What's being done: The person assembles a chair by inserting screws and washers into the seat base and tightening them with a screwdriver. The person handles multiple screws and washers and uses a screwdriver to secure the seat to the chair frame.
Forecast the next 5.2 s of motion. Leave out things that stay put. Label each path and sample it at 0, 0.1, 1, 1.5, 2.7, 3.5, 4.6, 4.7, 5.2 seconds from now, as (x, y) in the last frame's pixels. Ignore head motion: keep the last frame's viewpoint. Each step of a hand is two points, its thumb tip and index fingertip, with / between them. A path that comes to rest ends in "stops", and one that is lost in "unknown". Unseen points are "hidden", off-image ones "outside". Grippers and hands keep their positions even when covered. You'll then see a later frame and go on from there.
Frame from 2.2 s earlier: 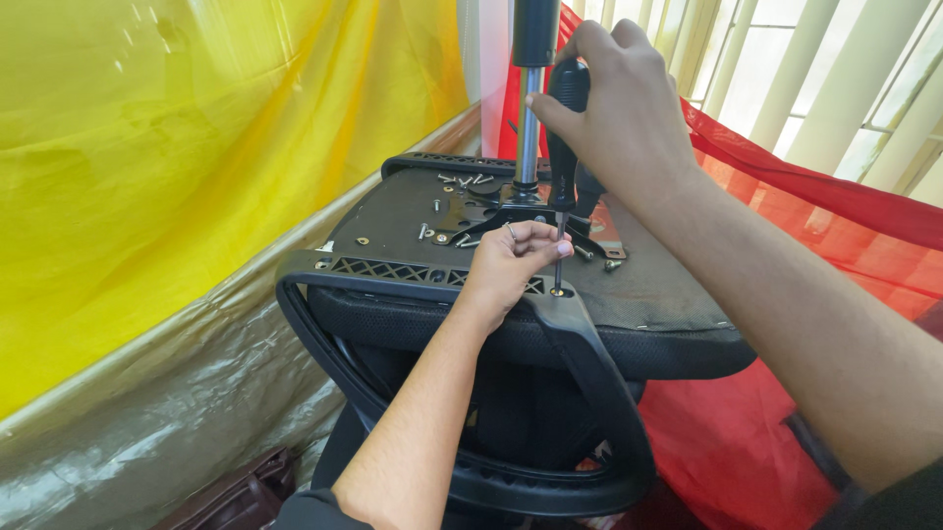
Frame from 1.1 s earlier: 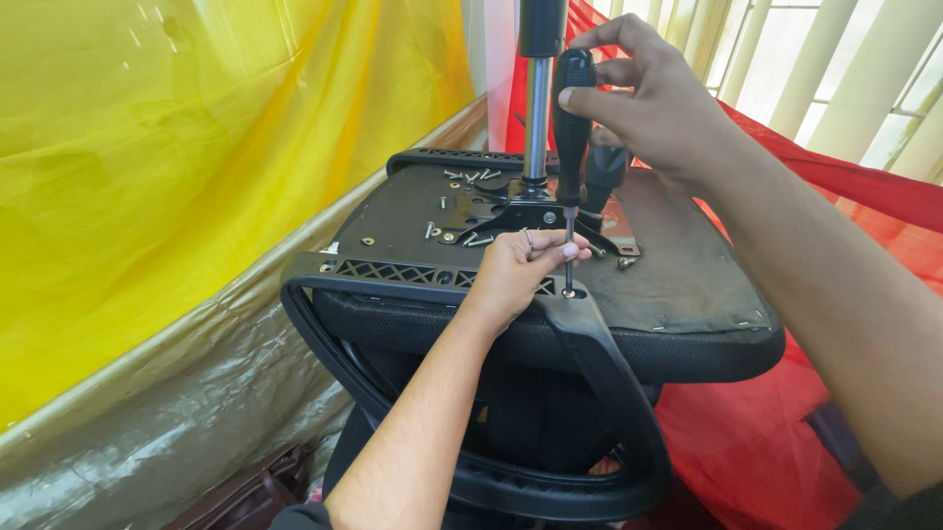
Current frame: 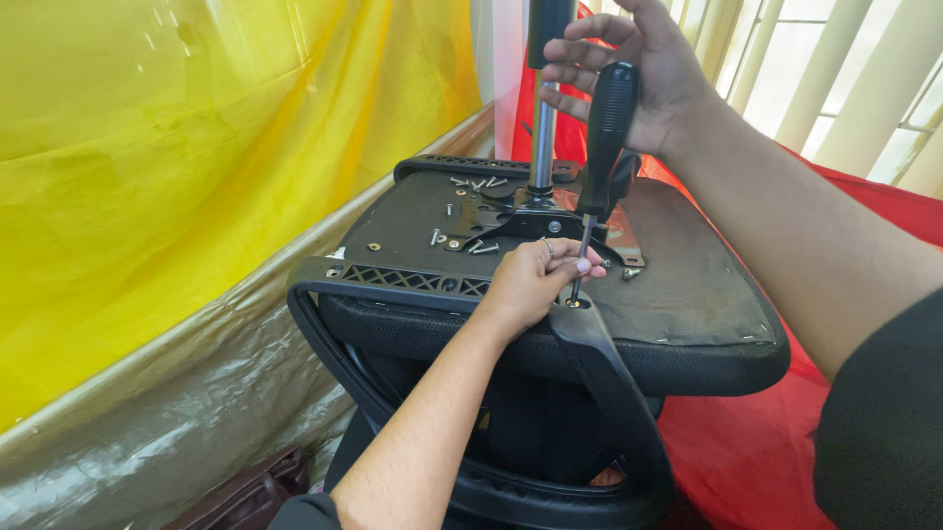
black-handled screwdriver: (598, 177) (594, 177) (624, 165) (616, 172) (597, 170) (583, 170) (594, 180) (602, 180) (596, 168)
left hand: (589, 262)/(599, 259) (589, 263)/(599, 259) (640, 179)/(603, 156) (623, 177)/(606, 155) (625, 178)/(597, 179) (607, 179)/(584, 164) (611, 197)/(606, 173) (610, 204)/(612, 175) (622, 198)/(579, 178)
right hand: outside/(583, 34) (585, 2)/(586, 65) (617, 34)/(624, 70) (594, 55)/(645, 80) (575, 45)/(579, 75) (560, 48)/(564, 83) (585, 52)/(586, 79) (585, 43)/(601, 89) (584, 44)/(578, 72)

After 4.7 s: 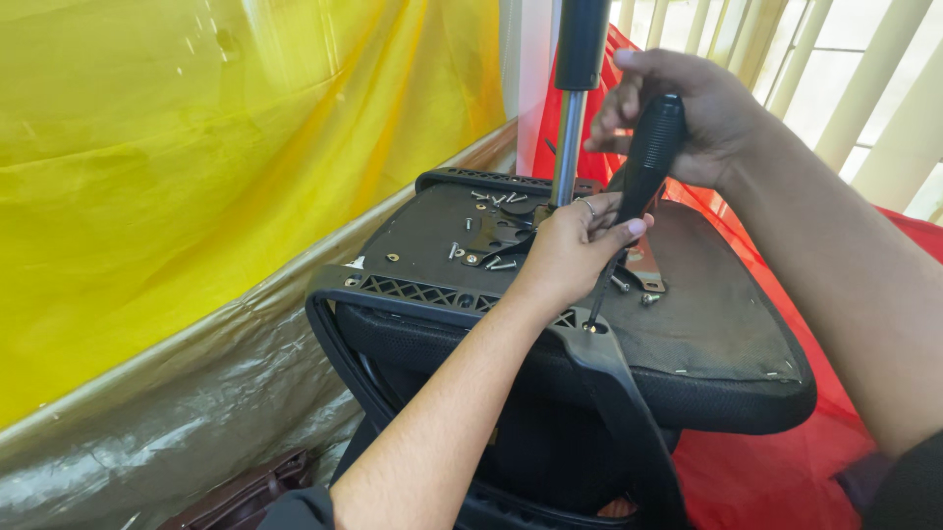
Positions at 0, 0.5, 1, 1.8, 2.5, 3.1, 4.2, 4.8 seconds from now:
black-handled screwdriver: (635, 199) (629, 187) (616, 197) (639, 194) (647, 202) (640, 199) (638, 202) (635, 205)
left hand: (641, 223)/(644, 194) (655, 218)/(610, 196) (635, 222)/(631, 201) (651, 224)/(658, 208) (652, 226)/(664, 211) (653, 225)/(648, 207) (644, 225)/(657, 209) (645, 230)/(656, 203)
right hand: (626, 61)/(640, 107) (623, 61)/(616, 88) (581, 69)/(618, 106) (624, 51)/(648, 106) (649, 48)/(648, 113) (648, 74)/(646, 100) (622, 73)/(648, 114) (640, 38)/(636, 94)

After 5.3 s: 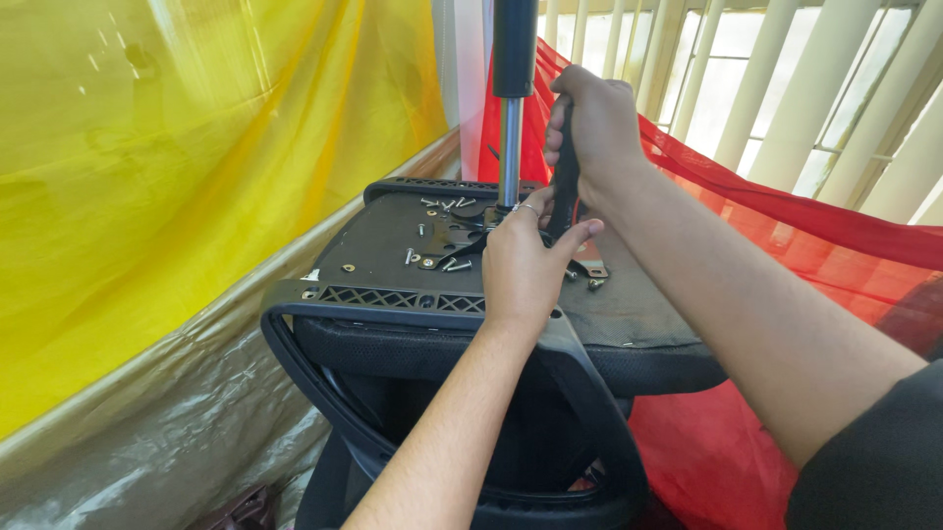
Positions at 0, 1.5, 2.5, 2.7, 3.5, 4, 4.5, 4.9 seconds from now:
black-handled screwdriver: (563, 199) (561, 206) (563, 202) (574, 207) (562, 198) (546, 200) (536, 200) (524, 205)
left hand: (596, 229)/(549, 195) (568, 228)/(574, 201) (571, 219)/(575, 196) (590, 226)/(573, 192) (567, 218)/(571, 208) (570, 216)/(544, 198) (554, 220)/(552, 209) (548, 215)/(528, 204)
right hand: (560, 77)/(557, 111) (527, 88)/(558, 124) (538, 93)/(562, 124) (575, 84)/(582, 119) (547, 62)/(569, 120) (526, 69)/(525, 118) (500, 96)/(527, 132) (495, 100)/(494, 120)

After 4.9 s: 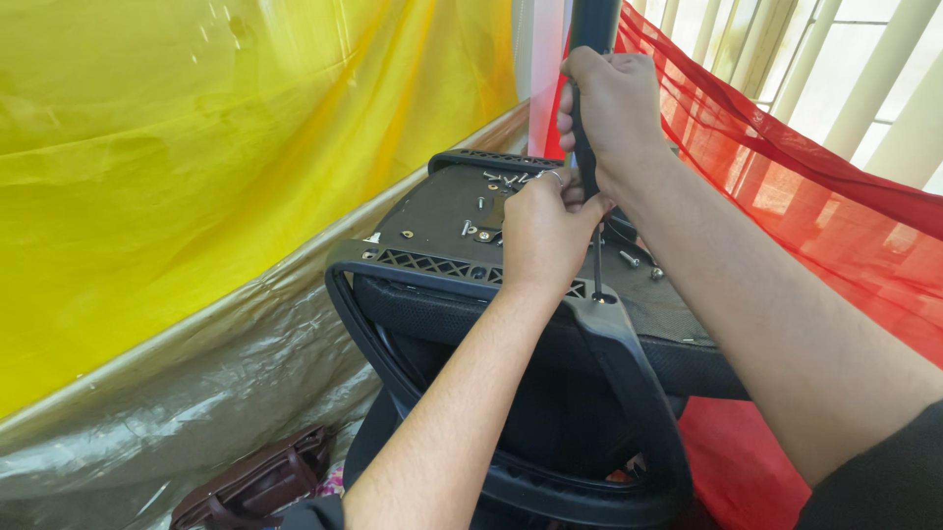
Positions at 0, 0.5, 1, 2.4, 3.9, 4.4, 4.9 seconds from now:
black-handled screwdriver: (589, 180) (614, 183) stops
left hand: (616, 192)/(593, 179) (626, 206)/(624, 187) (637, 198)/(611, 175) (627, 215)/(625, 192) (631, 205)/(611, 185) (624, 199)/(630, 176) (636, 197)/(635, 167)
right hand: (569, 62)/(566, 85) (579, 64)/(602, 102) (605, 43)/(611, 77) (599, 60)/(613, 94) (612, 48)/(615, 74) (608, 139)/(597, 80) (597, 134)/(628, 72)

